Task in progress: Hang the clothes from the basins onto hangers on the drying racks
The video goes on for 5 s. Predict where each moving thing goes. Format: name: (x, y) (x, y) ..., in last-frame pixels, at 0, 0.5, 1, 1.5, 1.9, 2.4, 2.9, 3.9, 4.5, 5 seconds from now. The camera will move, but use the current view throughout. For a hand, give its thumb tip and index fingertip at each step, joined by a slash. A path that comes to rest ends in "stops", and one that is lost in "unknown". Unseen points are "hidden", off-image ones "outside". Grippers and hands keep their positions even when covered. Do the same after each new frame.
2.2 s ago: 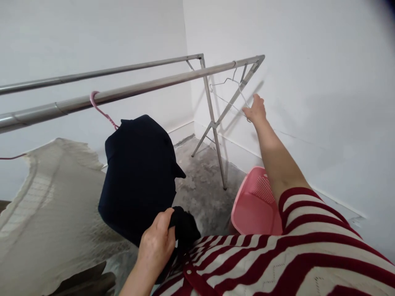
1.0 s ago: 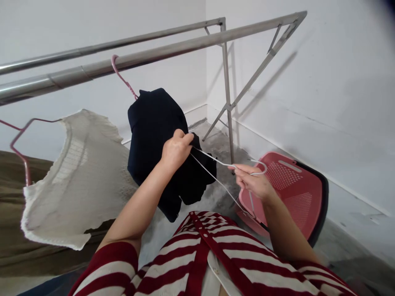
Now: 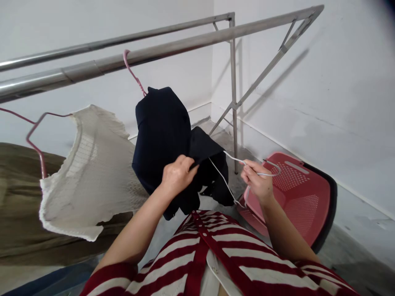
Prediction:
black buttoned cardigan: (209, 164) (210, 176) (199, 171) (189, 179) (186, 192) (185, 184) (192, 168) (214, 178) (233, 131) (219, 129)
white wire hanger: (231, 171) (238, 176) (237, 134) (239, 155) (243, 183) (192, 164) (186, 152) (231, 150) (240, 75) (215, 80)
left hand: (197, 166)/(193, 163) (207, 162)/(205, 156) (192, 137)/(190, 136) (171, 154)/(171, 150) (164, 174)/(167, 168) (136, 171)/(140, 162) (141, 169)/(138, 163) (153, 168)/(156, 166) (159, 199)/(163, 193) (152, 212)/(156, 209)
right hand: (242, 166)/(237, 164) (247, 173)/(241, 169) (241, 161)/(232, 159) (201, 175)/(205, 165) (200, 177)/(203, 159) (232, 155)/(229, 151) unknown

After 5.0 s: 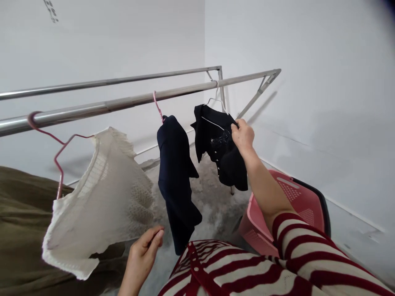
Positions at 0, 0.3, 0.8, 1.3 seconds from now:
black buttoned cardigan: (221, 148) (217, 148) (209, 148) (216, 153)
left hand: (164, 233)/(165, 231) (168, 234)/(169, 232) (180, 239)/(183, 237) (173, 242)/(176, 242)

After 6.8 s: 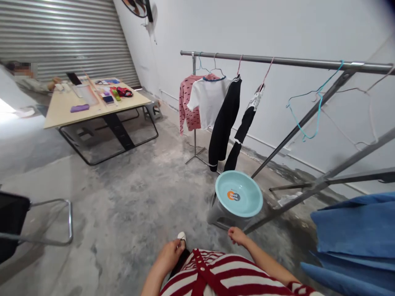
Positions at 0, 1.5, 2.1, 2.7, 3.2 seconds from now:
black top with white lace collar: (245, 127) (247, 122) (243, 119) (232, 129) (221, 151)
pink wire hanger: (264, 82) (264, 82) (256, 89) (239, 101) (228, 131)
left hand: (181, 246)/(182, 249) (252, 109)/(255, 105) (238, 104)/(240, 105) (240, 99)/(242, 86) (234, 119)/(241, 115)

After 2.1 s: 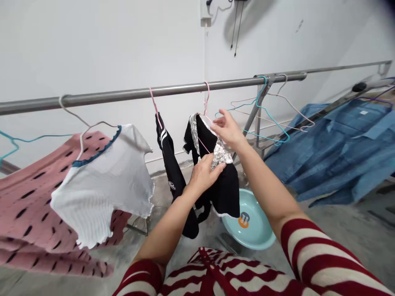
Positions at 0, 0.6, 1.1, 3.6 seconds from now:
black top with white lace collar: (215, 164) (222, 189) (233, 220) (262, 149)
pink wire hanger: (207, 127) (216, 158) (239, 202) outside
left hand: (223, 163)/(219, 160) (201, 150)/(184, 134) (204, 173)/(205, 162) (257, 139)/(253, 132)
right hand: (211, 127)/(215, 115) (218, 155)/(217, 148) (248, 214)/(243, 207) outside

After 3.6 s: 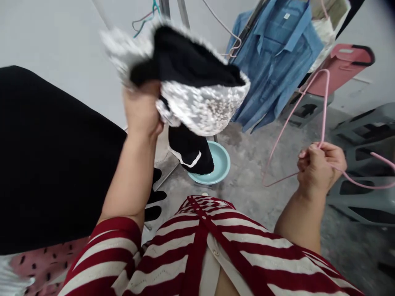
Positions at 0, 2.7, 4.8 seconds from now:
black top with white lace collar: (185, 99) (201, 172) (201, 172)
pink wire hanger: (305, 140) (161, 60) (161, 60)
black sweater with white-striped collar: (56, 160) (67, 200) (96, 263)
pink wire hanger: hidden (5, 118) (162, 79)
left hand: (165, 86)/(161, 75) (120, 223)/(123, 211) (85, 228)/(90, 216)
right hand: (310, 147)/(314, 148) outside outside

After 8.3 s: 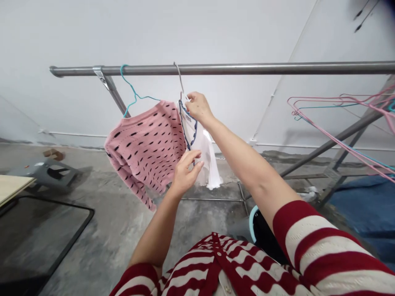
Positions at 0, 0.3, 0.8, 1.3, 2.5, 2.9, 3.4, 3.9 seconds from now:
white top with blue trim: (201, 148) (215, 149) (245, 221) (236, 204) (291, 230) stops
white wire hanger: (185, 99) (211, 104) (256, 190) (291, 222) outside (283, 215) (371, 152) (357, 126)
left hand: (200, 162)/(200, 153) (181, 156)/(181, 152) (215, 169)/(212, 157) (224, 174)/(223, 178) (307, 226)/(306, 206) (261, 194)/(258, 196) (187, 164)/(184, 153) (129, 160)/(108, 151)
right hand: (182, 100)/(182, 96) (212, 113)/(212, 109) (263, 203)/(260, 198) (311, 222)/(300, 218) outside (327, 238)/(318, 236) (393, 175)/(376, 177) (376, 155)/(387, 137)

